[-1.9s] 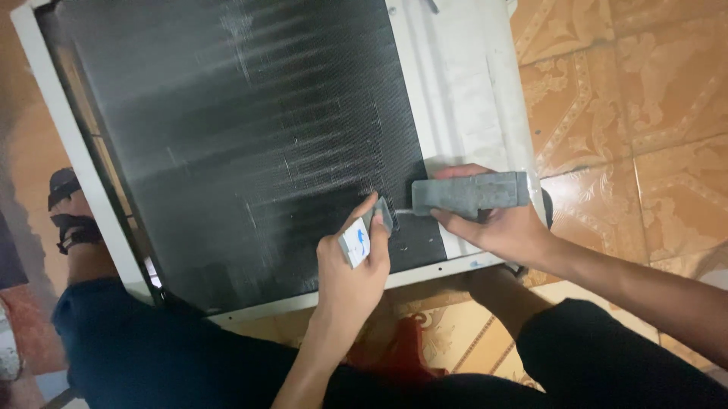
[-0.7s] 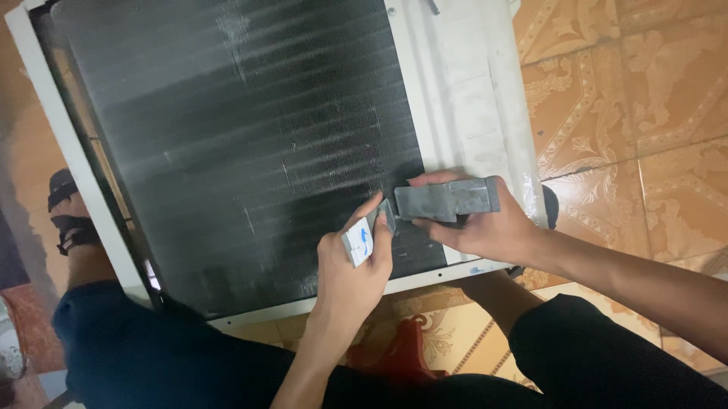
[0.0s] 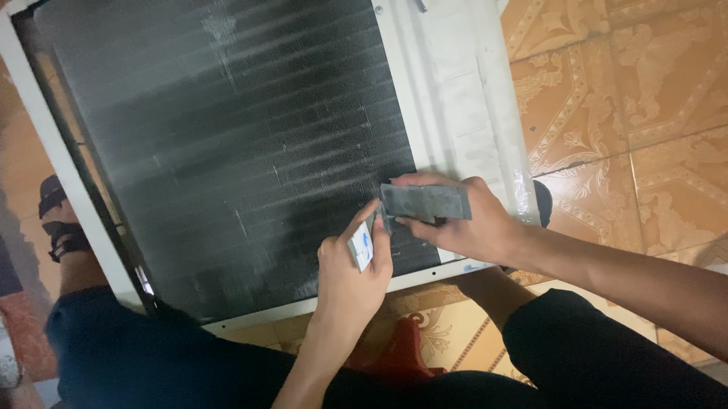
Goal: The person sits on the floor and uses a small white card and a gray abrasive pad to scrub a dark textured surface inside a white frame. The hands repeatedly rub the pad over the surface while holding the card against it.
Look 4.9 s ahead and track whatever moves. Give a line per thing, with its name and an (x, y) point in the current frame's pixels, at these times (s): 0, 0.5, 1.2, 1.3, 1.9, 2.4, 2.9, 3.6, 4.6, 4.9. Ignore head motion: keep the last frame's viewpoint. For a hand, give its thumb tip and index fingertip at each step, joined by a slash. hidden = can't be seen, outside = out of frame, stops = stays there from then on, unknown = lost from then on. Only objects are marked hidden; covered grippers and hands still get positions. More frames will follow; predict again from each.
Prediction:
long gray abrasive block: (425, 202) (420, 205) (414, 201) (418, 200) (425, 199) (426, 199) (441, 204) (423, 212) (446, 204) (442, 205)
right hand: (406, 222)/(395, 185) (406, 220)/(392, 183) (404, 209)/(383, 191) (405, 211)/(385, 192) (405, 211)/(392, 187) (403, 214)/(389, 188) (423, 213)/(410, 189) (406, 218)/(391, 200) (426, 219)/(415, 189) (417, 216)/(413, 192)

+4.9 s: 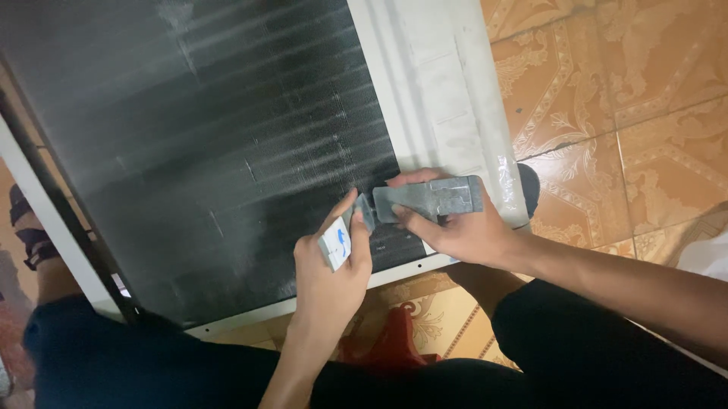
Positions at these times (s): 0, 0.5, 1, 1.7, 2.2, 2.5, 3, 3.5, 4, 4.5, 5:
long gray abrasive block: (428, 199) (414, 196) (397, 210) (412, 208) (417, 207) (425, 206) (420, 197) (411, 200) (409, 208) (420, 204) (428, 191)
right hand: (402, 211)/(397, 187) (389, 202)/(381, 183) (385, 208)/(365, 192) (396, 217)/(377, 198) (394, 223)/(376, 199) (407, 222)/(390, 196) (398, 209)/(388, 183) (390, 202)/(378, 181) (394, 213)/(377, 201) (401, 223)/(381, 198) (407, 205)/(394, 174)

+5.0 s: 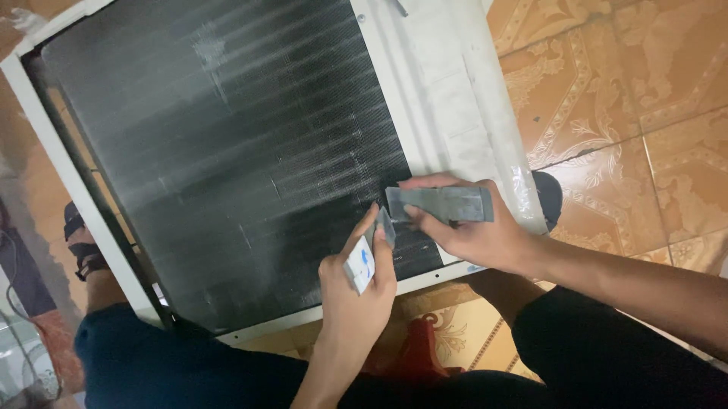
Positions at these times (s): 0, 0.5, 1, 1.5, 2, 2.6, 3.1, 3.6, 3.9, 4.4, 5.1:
long gray abrasive block: (439, 204) (426, 209) (424, 211) (418, 214) (416, 214) (421, 216) (429, 219) (431, 221) (449, 204) (430, 211) (418, 221)
right hand: (419, 218)/(405, 189) (406, 221)/(394, 194) (402, 218)/(391, 194) (401, 213)/(381, 197) (403, 214)/(384, 197) (406, 221)/(388, 204) (409, 230)/(392, 210) (411, 242)/(387, 220) (426, 217)/(413, 189) (412, 231)/(396, 194) (412, 234)/(393, 209)

